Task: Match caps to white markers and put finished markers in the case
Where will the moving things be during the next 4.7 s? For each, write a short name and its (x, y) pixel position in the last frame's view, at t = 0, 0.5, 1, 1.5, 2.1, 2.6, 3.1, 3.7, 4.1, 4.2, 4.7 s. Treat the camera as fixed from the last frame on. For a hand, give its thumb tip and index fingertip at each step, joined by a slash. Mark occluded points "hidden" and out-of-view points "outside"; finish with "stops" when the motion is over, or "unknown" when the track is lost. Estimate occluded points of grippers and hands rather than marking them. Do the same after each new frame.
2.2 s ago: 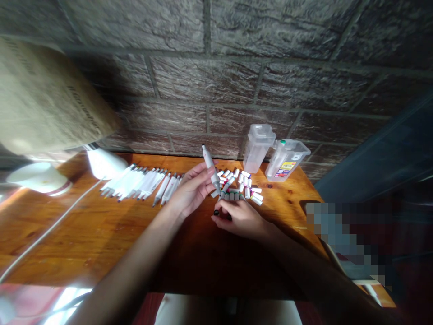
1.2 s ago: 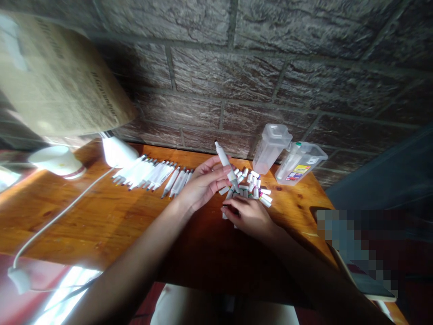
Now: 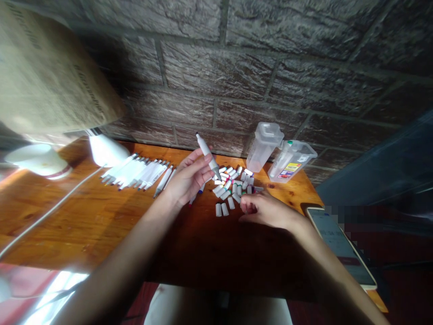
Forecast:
white dual-tip marker: (208, 156) (214, 162) (229, 183) (234, 190) (243, 195) (244, 198) (243, 197) (245, 193) stops
purple-topped white cap: (258, 189) (258, 189) (249, 180) (250, 192) (259, 186) (261, 188) (260, 187) (264, 186) (264, 184) (264, 183) (265, 177)
left hand: (213, 158)/(211, 150) (217, 165)/(219, 154) (235, 181)/(237, 178) (239, 193)/(242, 185) (247, 216)/(247, 201) (249, 218)/(247, 206) (250, 215)/(247, 205) (252, 205)/(245, 203) (248, 201)/(250, 192) (249, 202)/(250, 191) (248, 194)/(253, 201)
right hand: (240, 219)/(246, 215) (259, 188)/(256, 186) (252, 187)/(250, 181) (246, 198)/(248, 189) (250, 199)/(254, 185) (250, 200)/(257, 188) (250, 200)/(256, 188) (251, 197)/(257, 187) (250, 195)/(257, 185) (250, 194)/(257, 185) (254, 184)/(258, 181)

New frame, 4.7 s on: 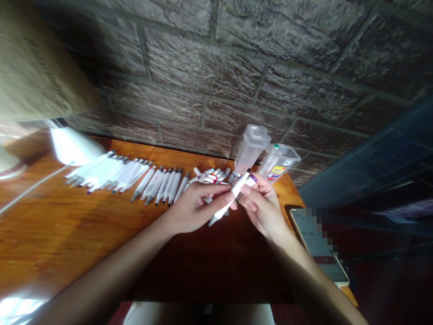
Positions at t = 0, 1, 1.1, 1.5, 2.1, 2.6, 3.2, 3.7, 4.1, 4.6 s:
white dual-tip marker: (229, 197) (233, 197) (233, 198) (232, 207) (234, 208) (236, 209) (232, 202) (236, 211) (231, 203) (207, 171)
purple-topped white cap: (252, 181) (256, 185) (257, 185) (253, 188) (254, 185) (251, 185) (248, 184) (248, 184) (255, 178) (226, 231)
left hand: (234, 199)/(239, 205) (237, 210)/(238, 200) (238, 212)/(238, 202) (240, 221)/(232, 213) (240, 217)/(242, 216) (240, 210)/(255, 226) (243, 208)/(242, 210) (242, 210)/(256, 228) (236, 201)/(246, 207) (220, 176)/(213, 176)
right hand: (241, 188)/(245, 185) (244, 196)/(249, 192) (243, 196)/(249, 192) (242, 200)/(247, 196) (246, 196)/(250, 193) (243, 196)/(246, 190) (239, 193)/(243, 189) (240, 196)/(241, 187) (249, 185)/(251, 179) (226, 240)/(222, 232)

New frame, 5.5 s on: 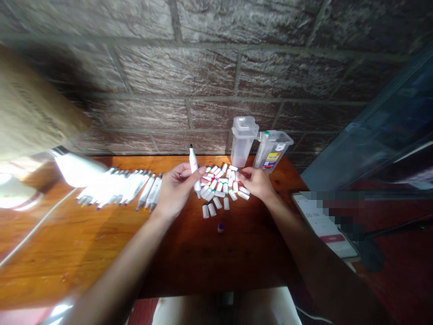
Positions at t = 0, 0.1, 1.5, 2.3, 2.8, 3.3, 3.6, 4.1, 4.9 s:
white dual-tip marker: (195, 170) (195, 170) (200, 176) (202, 179) (203, 179) (205, 180) (206, 180) (211, 184) (225, 205)
purple-topped white cap: (236, 175) (236, 175) (222, 197) (220, 200) (221, 201) (229, 225) stops
left hand: (206, 170)/(203, 171) (207, 171)/(204, 172) (206, 171)/(207, 172) (207, 172)/(210, 172) (208, 173)/(211, 172) (209, 176)/(214, 174) (211, 176)/(216, 176) (217, 185)/(224, 179) (234, 220)/(234, 211)
right hand: (238, 174)/(239, 176) (237, 175)/(238, 177) (218, 203)/(218, 196) (215, 207)/(217, 198) (216, 208)/(217, 199) (229, 233)/(228, 229) (228, 232)/(226, 228) (228, 193)/(225, 190) (224, 207)/(220, 196)

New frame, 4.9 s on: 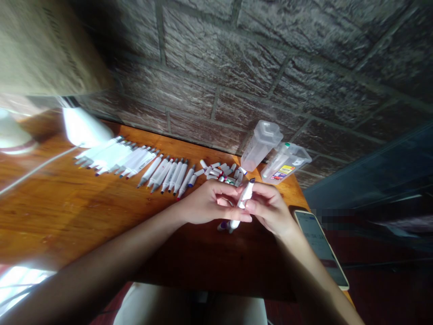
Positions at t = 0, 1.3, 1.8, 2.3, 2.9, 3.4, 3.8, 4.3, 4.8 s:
white dual-tip marker: (242, 205) (197, 154) (192, 148) (198, 152) (183, 144) (187, 144) (198, 151) (211, 166) (226, 186)
purple-topped white cap: hidden (223, 168) (221, 169) (245, 225) (240, 224) stops
purple-topped white cap: hidden hidden hidden hidden (213, 169) (214, 162) (262, 212) (251, 223) (248, 223)
left hand: (249, 222)/(248, 213) (209, 149)/(201, 154) (205, 145)/(197, 150) (210, 149)/(203, 153) (195, 137)/(192, 145) (197, 138)/(196, 146) (209, 147)/(204, 155) (224, 164)/(218, 167) (236, 196)/(229, 195)
right hand: (243, 206)/(237, 195) (224, 167)/(223, 167) (222, 170)/(224, 168) (241, 227)/(239, 224) (218, 175)/(211, 170) (213, 168)/(211, 163) (261, 216)/(255, 210) (249, 231)/(243, 222) (244, 231)/(242, 222)

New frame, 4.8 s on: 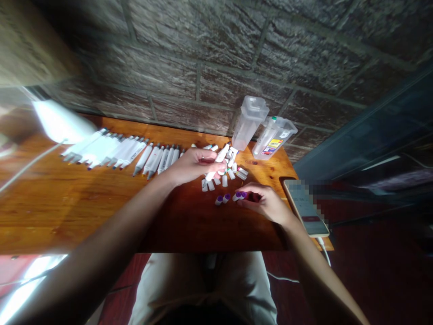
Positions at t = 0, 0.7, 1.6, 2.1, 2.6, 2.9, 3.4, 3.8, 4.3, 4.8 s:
white dual-tip marker: (217, 162) (219, 168) (219, 165) (215, 163) (205, 147) (203, 144) (200, 142) (209, 151) (212, 152) (200, 141)
pink-topped white cap: hidden hidden hidden hidden hidden hidden (234, 157) (242, 154) (244, 153) (241, 158)
left hand: (227, 170)/(222, 171) (227, 176)/(225, 175) (227, 171)/(225, 174) (228, 173)/(223, 172) (213, 148)/(211, 146) (211, 144)/(208, 144) (209, 141)/(204, 141) (217, 148)/(214, 150) (219, 149)/(217, 149) (207, 137)/(203, 140)
right hand: (238, 202)/(236, 195) (237, 204)/(234, 192) (244, 202)/(240, 185) (219, 161)/(218, 162) (242, 154)/(240, 151) (240, 160)/(233, 154) (238, 160)/(232, 159) (241, 158)/(238, 153) (242, 155)/(241, 150) (240, 158)/(241, 155)

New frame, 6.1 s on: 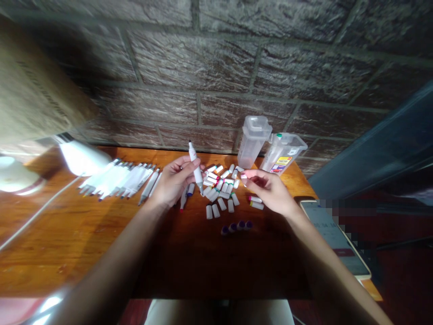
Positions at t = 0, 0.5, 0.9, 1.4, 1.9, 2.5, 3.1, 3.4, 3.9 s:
white dual-tip marker: (196, 167) (195, 167) (197, 168) (197, 168) (197, 168) (198, 168) (202, 169) (205, 172) (207, 176)
magenta-topped white cap: (255, 200) (255, 200) (254, 199) (254, 198) (252, 192) (254, 188) (248, 198) stops
yellow-topped white cap: (256, 206) (256, 206) (256, 206) (256, 206) (256, 206) (256, 206) (256, 206) (261, 218) (261, 219)
left hand: (200, 162)/(199, 163) (202, 162)/(200, 164) (202, 163)/(201, 164) (204, 163)/(201, 165) (204, 163)/(202, 164) (204, 163)/(202, 165) (209, 170)/(207, 166) (213, 176)/(211, 168) (216, 180)/(214, 174)
right hand: (243, 181)/(240, 178) (243, 186)/(242, 183) (242, 190)/(242, 188) (250, 201)/(249, 198) (251, 200)/(250, 193) (250, 192)/(254, 189) (247, 203)/(246, 197) (245, 201)/(242, 197) (262, 227)/(260, 220)

